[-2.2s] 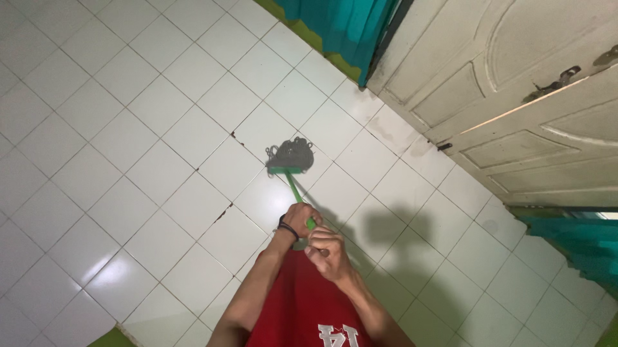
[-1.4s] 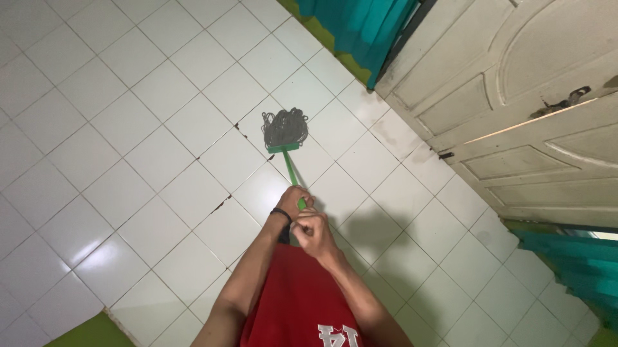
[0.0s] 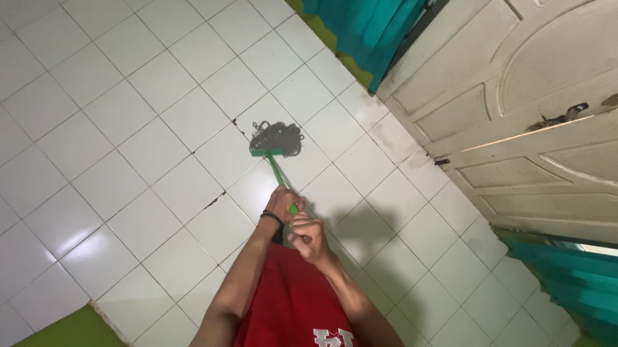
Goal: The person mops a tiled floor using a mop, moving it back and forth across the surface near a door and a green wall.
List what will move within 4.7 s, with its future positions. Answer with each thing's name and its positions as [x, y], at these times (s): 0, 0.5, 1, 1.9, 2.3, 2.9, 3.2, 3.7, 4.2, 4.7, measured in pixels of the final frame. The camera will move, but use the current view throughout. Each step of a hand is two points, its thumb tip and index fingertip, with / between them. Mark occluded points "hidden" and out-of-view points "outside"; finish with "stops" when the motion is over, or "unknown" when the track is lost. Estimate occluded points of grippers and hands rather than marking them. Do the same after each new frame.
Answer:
green-handled string mop: [271, 161] [256, 149] [309, 192] [244, 143] [273, 152] [316, 192] [305, 189] [257, 143] [270, 143] [335, 187]
left hand: [303, 200]/[292, 210] [286, 194]/[282, 200] [328, 211]/[313, 222] [282, 188]/[275, 192] [313, 207]/[305, 210] [346, 224]/[330, 232] [340, 228]/[334, 226] [292, 200]/[292, 199] [321, 197]/[311, 203] [366, 235]/[348, 238]
right hand: [293, 236]/[302, 238] [270, 227]/[283, 231] [305, 230]/[315, 241] [280, 220]/[283, 223] [306, 233]/[312, 241] [329, 246]/[340, 257] [329, 245]/[341, 252] [290, 228]/[296, 232] [310, 227]/[315, 232] [346, 252]/[353, 267]

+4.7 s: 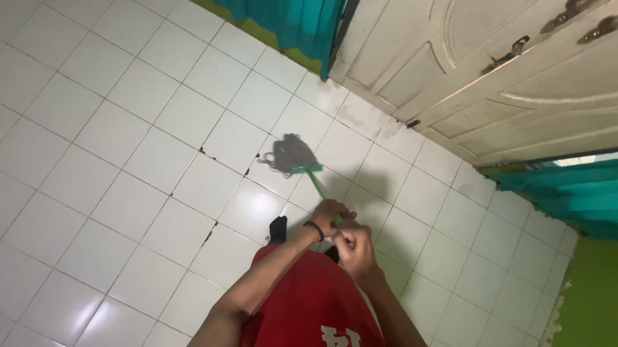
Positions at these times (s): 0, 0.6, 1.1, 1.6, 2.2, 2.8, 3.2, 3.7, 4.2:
green-handled string mop: [312, 176] [277, 168] [213, 138] [186, 123] [252, 141] [325, 183] [280, 174] [201, 152] [225, 148]
left hand: [355, 215]/[339, 223] [309, 208]/[304, 209] [253, 182]/[251, 188] [238, 171]/[232, 178] [305, 191]/[287, 194] [344, 210]/[333, 214] [309, 197]/[304, 200] [256, 183]/[253, 189] [284, 186]/[277, 189]
right hand: [335, 233]/[345, 247] [288, 227]/[302, 233] [231, 211]/[242, 212] [221, 200]/[228, 202] [289, 211]/[296, 218] [323, 214]/[332, 232] [299, 217]/[307, 220] [255, 209]/[261, 209] [279, 206]/[284, 213]

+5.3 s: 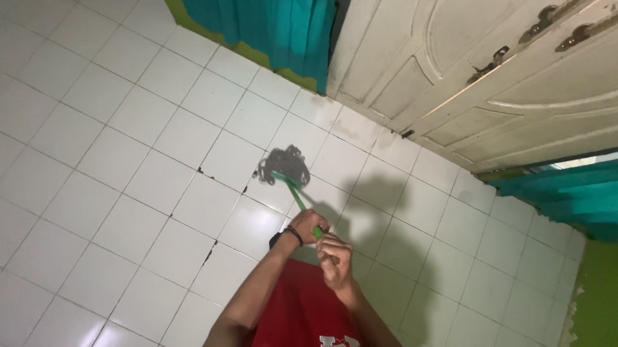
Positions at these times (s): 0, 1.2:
right hand: [322, 255]/[326, 259] [315, 241]/[318, 248]

